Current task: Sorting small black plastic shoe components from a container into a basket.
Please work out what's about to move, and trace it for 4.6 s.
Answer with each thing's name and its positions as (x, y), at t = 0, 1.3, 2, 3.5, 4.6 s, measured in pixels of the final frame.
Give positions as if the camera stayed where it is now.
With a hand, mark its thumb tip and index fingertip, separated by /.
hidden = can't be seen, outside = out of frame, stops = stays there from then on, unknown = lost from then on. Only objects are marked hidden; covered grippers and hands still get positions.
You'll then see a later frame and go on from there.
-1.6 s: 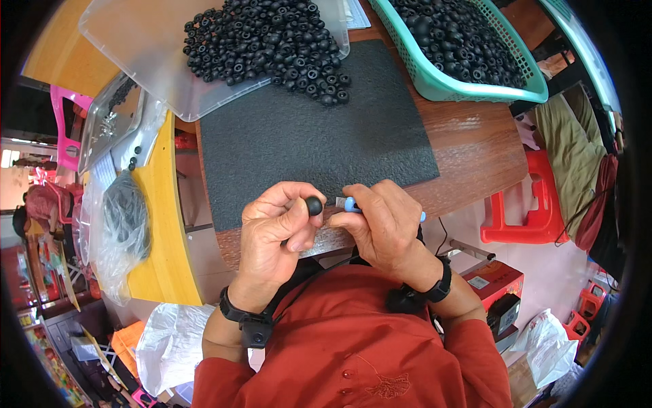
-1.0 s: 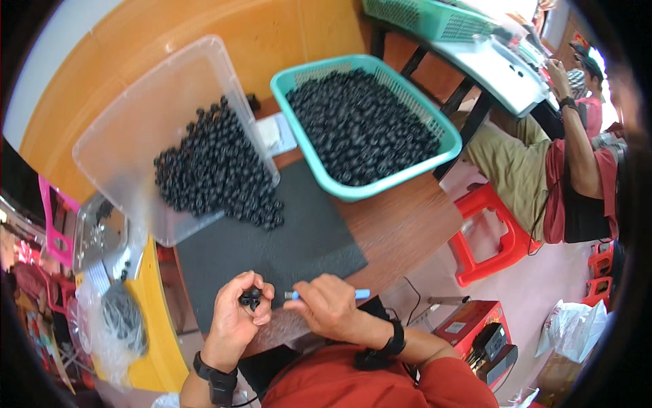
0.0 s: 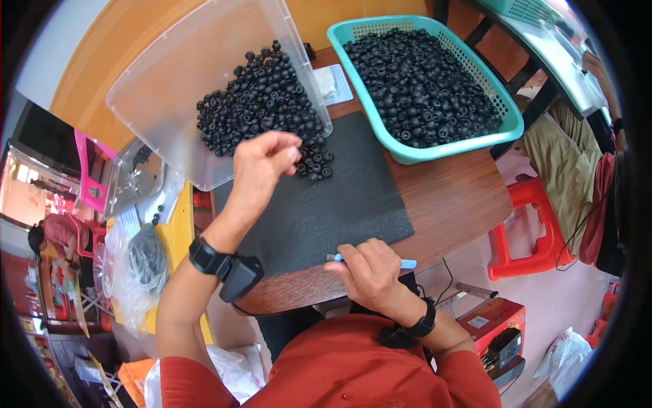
blue-handled craft knife: (339, 258) (342, 257) (332, 254) (315, 267) (331, 261)
small round black plastic component: hidden hidden (294, 250) (301, 271) (286, 254)
left hand: (295, 150)/(299, 144) (294, 197)/(293, 186) (291, 249)/(299, 236) (290, 267)/(306, 261) (273, 242)/(291, 244)
right hand: (328, 265)/(343, 251) (331, 262)/(344, 252) (320, 262)/(332, 250) (303, 275)/(319, 264) (317, 268)/(331, 259)

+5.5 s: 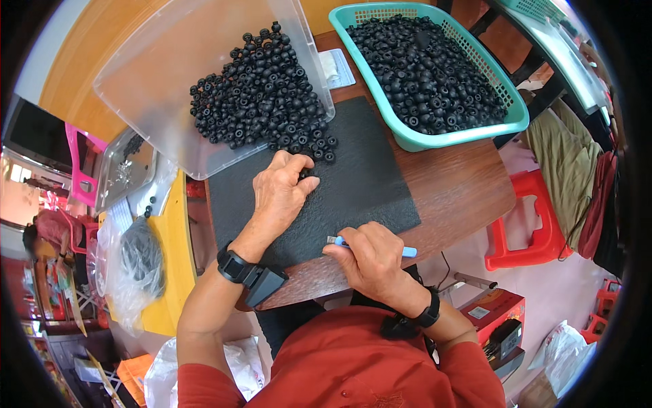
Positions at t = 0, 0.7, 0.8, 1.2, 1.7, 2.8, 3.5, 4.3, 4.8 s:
blue-handled craft knife: (341, 242) (329, 245) (325, 249) (320, 251) (321, 252) (342, 239) (341, 237) (344, 234) (331, 242)
small round black plastic component: (305, 173) (299, 246) (299, 249) (303, 255) (305, 256) hidden hidden hidden hidden
small round black plastic component: hidden hidden hidden hidden hidden hidden hidden (320, 233) (316, 246)
left hand: (310, 180)/(309, 165) (296, 248)/(300, 230) (290, 253)/(299, 236) (294, 258)/(301, 239) (298, 257)/(302, 242) (307, 170)/(309, 186) (330, 156)/(325, 151) (316, 237)/(320, 222) (313, 251)/(315, 235)
right hand: (327, 248)/(343, 238) (313, 257)/(327, 239) (308, 261)/(322, 243) (304, 263)/(318, 245) (306, 264)/(323, 249) (330, 245)/(343, 233) (329, 244)/(344, 233) (327, 245)/(342, 229) (317, 254)/(331, 236)

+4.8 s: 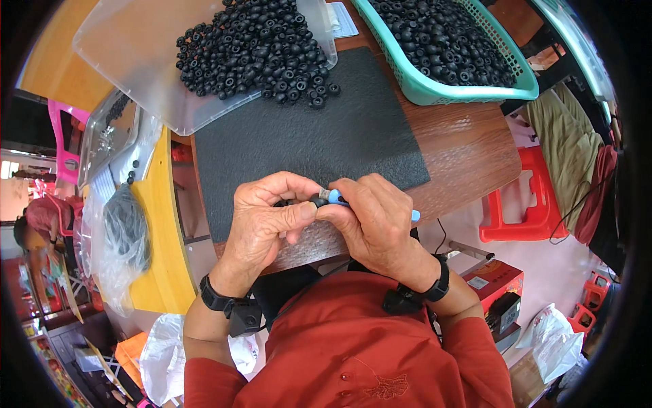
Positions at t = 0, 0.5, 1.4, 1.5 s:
blue-handled craft knife: (336, 197) (338, 210) (350, 188) (351, 189)
left hand: (316, 207)/(317, 190) (318, 210)/(322, 195) (318, 115)/(310, 103) (316, 114)/(309, 103)
right hand: (319, 212)/(336, 190) (322, 220)/(340, 211) (336, 197)/(353, 185) (336, 196)/(352, 184)

